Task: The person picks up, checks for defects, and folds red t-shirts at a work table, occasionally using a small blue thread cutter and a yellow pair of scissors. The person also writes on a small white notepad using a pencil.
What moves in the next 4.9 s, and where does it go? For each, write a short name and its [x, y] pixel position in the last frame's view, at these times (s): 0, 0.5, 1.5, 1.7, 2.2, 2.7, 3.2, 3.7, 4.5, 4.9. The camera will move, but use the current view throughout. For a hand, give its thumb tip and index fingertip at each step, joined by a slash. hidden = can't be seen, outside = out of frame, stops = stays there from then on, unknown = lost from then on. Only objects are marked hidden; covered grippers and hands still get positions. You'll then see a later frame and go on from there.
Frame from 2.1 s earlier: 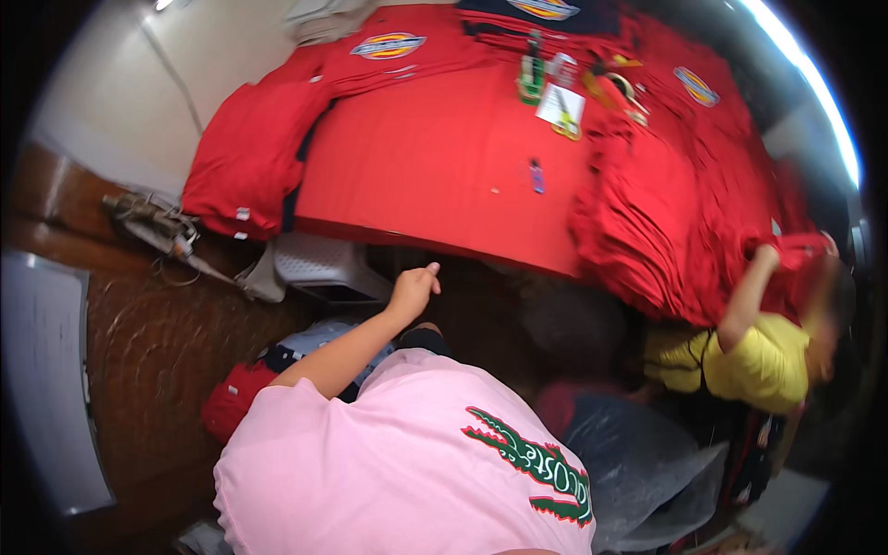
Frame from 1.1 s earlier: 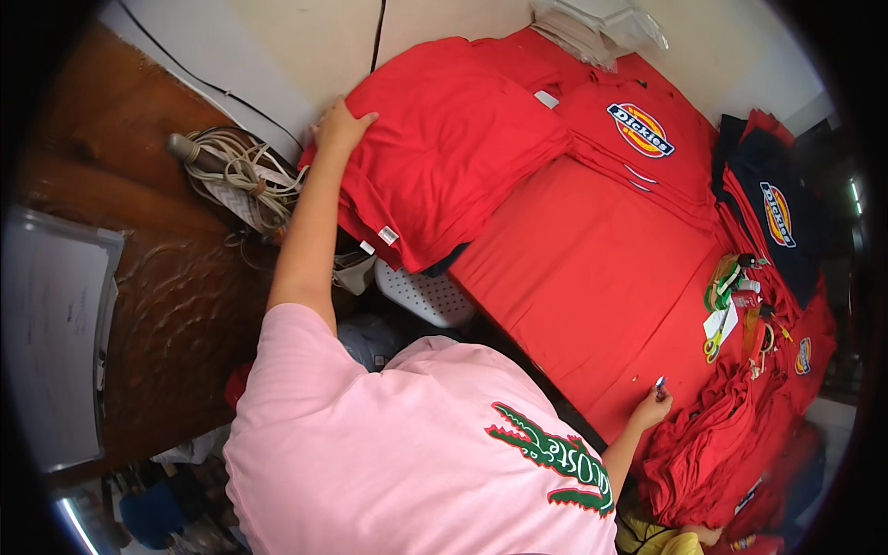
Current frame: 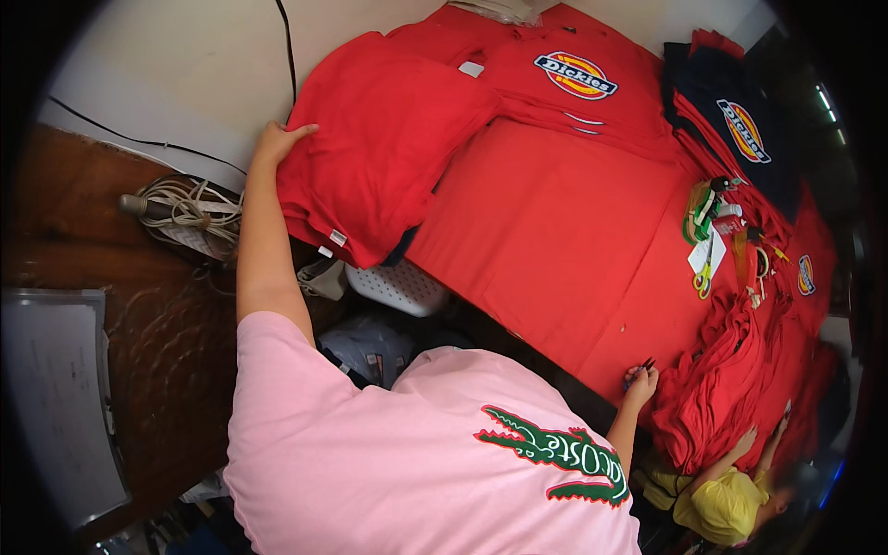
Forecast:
small blue thread cutter: [647, 366] [645, 357] [776, 373] [703, 370] [687, 310] [672, 271] [692, 248] stops
bundle of red t-shirts: [382, 142] [388, 136] [717, 246] [674, 218] [587, 253] [586, 257] [592, 258] [595, 261] [596, 248] [594, 251]
left hand: [312, 128]/[290, 124] [315, 125]/[296, 111] [716, 249]/[757, 266] [647, 262]/[673, 268] [525, 289]/[529, 255] [567, 198]/[565, 164] [580, 159]/[591, 138] [657, 215]/[661, 194] [690, 231]/[691, 223] [691, 231]/[692, 225]
right hand: [643, 367]/[642, 366] [639, 352]/[635, 348] [775, 358]/[798, 332] [713, 355]/[723, 329] [668, 334]/[669, 328] [657, 263]/[666, 264] [671, 251]/[711, 222] [686, 244]/[706, 226] [698, 241]/[692, 242] [696, 245]/[690, 243]

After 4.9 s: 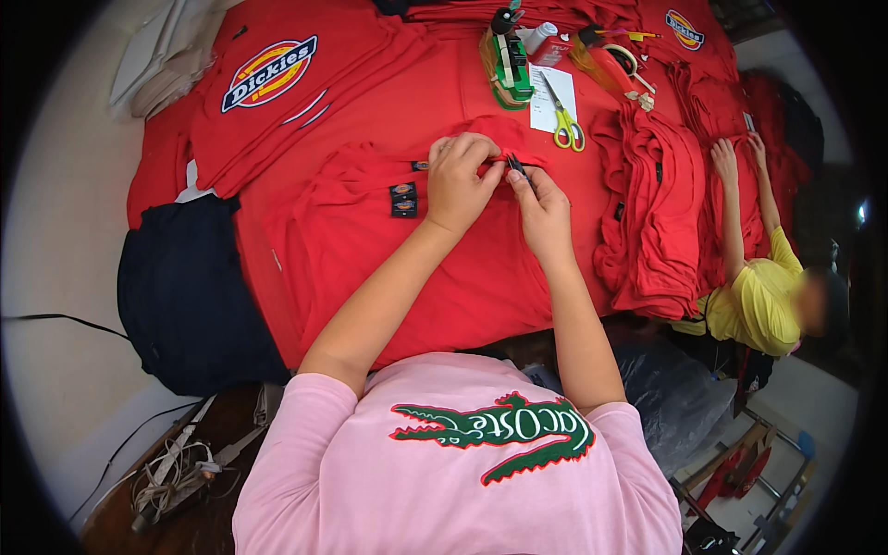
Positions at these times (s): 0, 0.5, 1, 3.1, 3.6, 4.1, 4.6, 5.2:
small blue thread cutter: [519, 169] [561, 172] hidden [697, 196] [605, 279] [515, 201] [415, 191] [530, 169]
bundle of red t-shirts: [423, 250] [435, 249] [422, 249] [456, 399] [426, 257] [426, 258] [421, 258] [421, 238]
left hand: [500, 161]/[493, 156] [479, 166]/[472, 144] [424, 205]/[405, 158] [268, 419]/[250, 377] [333, 324]/[314, 309] [389, 195]/[376, 175] [382, 160]/[386, 166] [263, 173]/[268, 165]
right hand: [516, 173]/[510, 173] [530, 166]/[552, 139] [505, 173]/[519, 124] [655, 228]/[677, 162] [585, 267]/[584, 264] [514, 207]/[518, 188] [410, 197]/[418, 185] [523, 172]/[519, 166]

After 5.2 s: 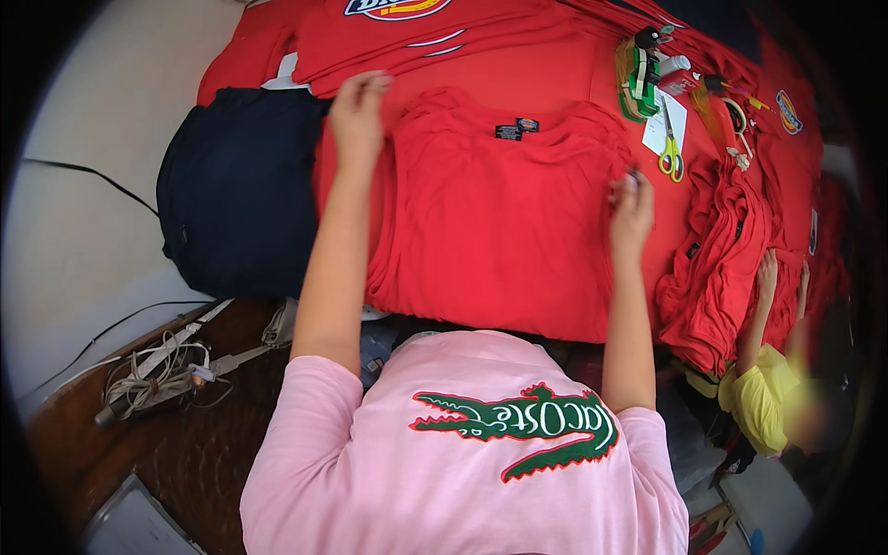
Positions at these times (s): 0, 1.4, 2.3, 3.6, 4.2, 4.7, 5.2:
small blue thread cutter: [633, 179] [671, 224] hidden [683, 270] [654, 245] [626, 222] [662, 235]
red t-shirt with Dickies logo: hidden [523, 198] [493, 201] [641, 237] stops
left hand: [378, 83]/[383, 78] [386, 181]/[373, 159] [378, 198]/[366, 189] unknown
right hand: [626, 179]/[623, 173] [663, 216]/[666, 214] [641, 213]/[640, 210] [671, 267]/[669, 264] [642, 244]/[642, 242] [622, 223]/[622, 222] [654, 231]/[650, 227]

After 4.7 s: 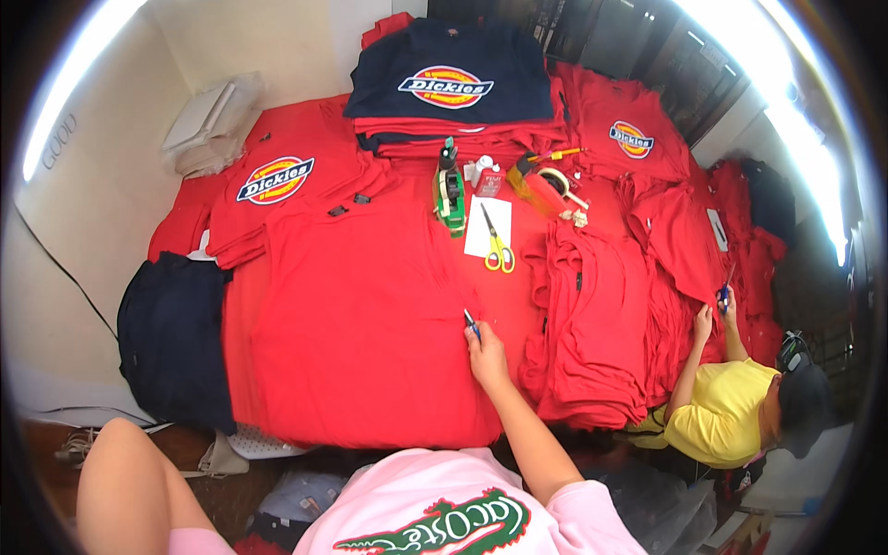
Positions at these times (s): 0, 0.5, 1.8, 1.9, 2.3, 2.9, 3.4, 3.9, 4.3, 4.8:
small blue thread cutter: [472, 326] [517, 325] [532, 208] [522, 211] [523, 346] [511, 355] stops
red t-shirt with Dickies logo: [375, 319] [375, 319] [350, 286] [359, 272] [368, 293] [362, 292] [348, 292] [365, 335] [329, 340] [322, 331]
right hand: [470, 329]/[474, 329] [510, 325]/[507, 323] [515, 200]/[520, 196] [504, 201]/[512, 190] [517, 357]/[525, 339] [402, 370]/[405, 367] [336, 369]/[327, 357] [417, 316]/[417, 275] [313, 317]/[270, 328] [475, 278]/[461, 246]

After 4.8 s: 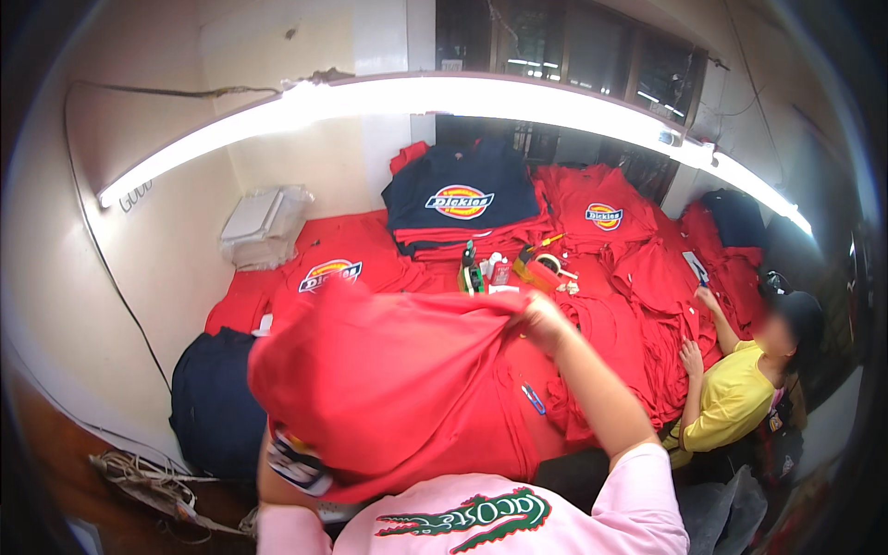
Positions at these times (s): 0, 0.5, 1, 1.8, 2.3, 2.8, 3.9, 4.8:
red t-shirt with Dickies logo: [388, 382] [409, 215] [423, 262] [451, 365] [431, 378] [436, 383] [434, 385] [424, 407]
left hand: [367, 405]/[401, 382] [266, 284]/[262, 258] [190, 327]/[174, 277] [275, 429]/[256, 402] [340, 500]/[340, 491] [380, 440]/[372, 427] [354, 420]/[344, 419] [439, 439]/[445, 416]
right hand: [500, 317]/[488, 301] [587, 214]/[594, 185] [676, 198]/[665, 180] [596, 357]/[592, 351] [545, 479]/[539, 472] [543, 452]/[541, 451] [536, 414]/[535, 427] [458, 414]/[456, 395]

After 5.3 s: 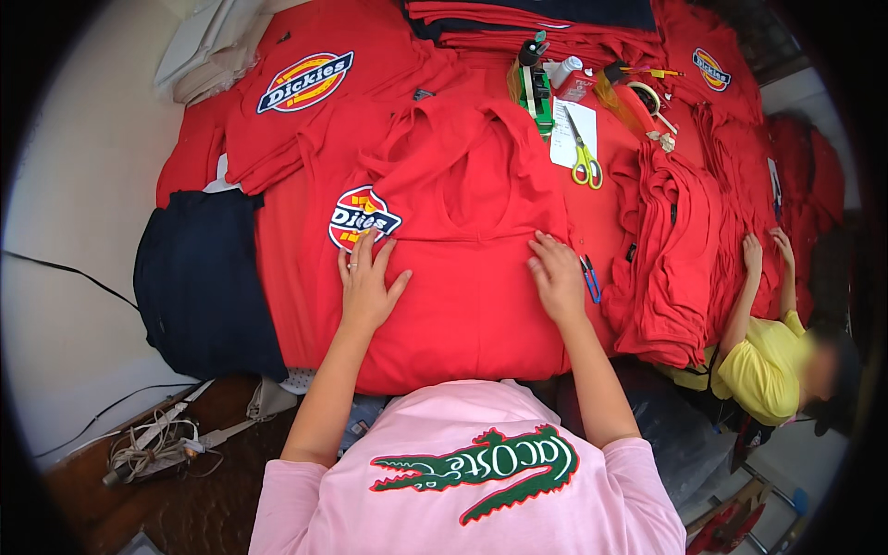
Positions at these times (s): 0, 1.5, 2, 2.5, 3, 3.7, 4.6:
red t-shirt with Dickies logo: [451, 250] [450, 243] [444, 242] [440, 250] [599, 450] [443, 225] [448, 247]
left hand: [404, 268]/[390, 240] [355, 359]/[342, 354] [344, 368]/[329, 366] [399, 383]/[301, 330] [316, 552]/outside [267, 479]/[261, 483] [334, 350]/[328, 350]
right hand: [533, 260]/[542, 237] [510, 324]/[510, 285] [385, 333]/[355, 312] [360, 345]/[341, 334] unknown

